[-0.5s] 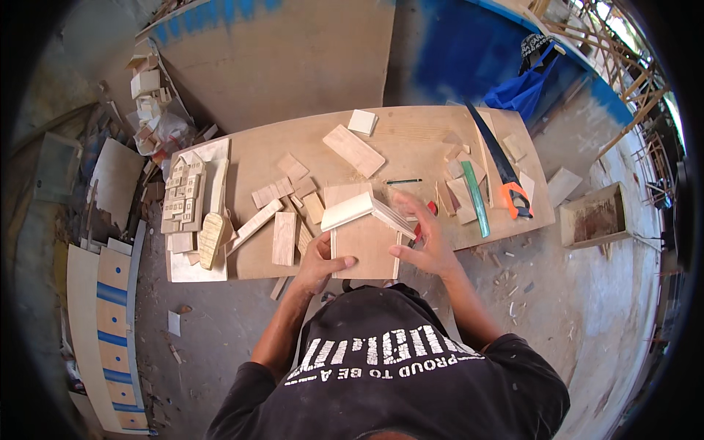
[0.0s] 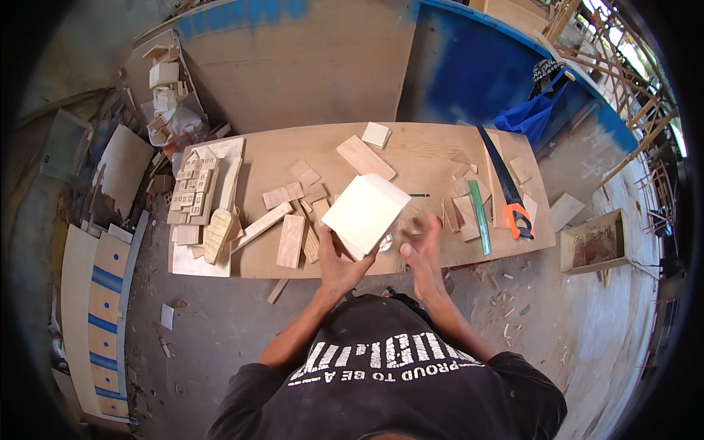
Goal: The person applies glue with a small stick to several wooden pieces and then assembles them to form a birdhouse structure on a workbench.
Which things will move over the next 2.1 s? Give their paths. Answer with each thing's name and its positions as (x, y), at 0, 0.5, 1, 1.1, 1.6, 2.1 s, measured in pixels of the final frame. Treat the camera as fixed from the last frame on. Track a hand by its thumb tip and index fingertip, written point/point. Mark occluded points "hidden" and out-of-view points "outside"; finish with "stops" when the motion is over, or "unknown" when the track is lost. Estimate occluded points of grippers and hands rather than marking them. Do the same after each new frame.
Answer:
wooden birdhouse with pitched roof: (365, 216) (382, 201) (387, 199) (385, 198) (367, 193) (359, 196)
left hand: (376, 250)/(343, 216) (387, 250)/(380, 221) (364, 226)/(327, 198) (359, 223)/(332, 189) (351, 220)/(341, 189) (336, 221)/(328, 192)
right hand: (412, 238)/(422, 211) (464, 200)/(397, 190) (415, 216)/(393, 191) (414, 211)/(390, 193) (388, 209)/(387, 182) (385, 216)/(382, 184)

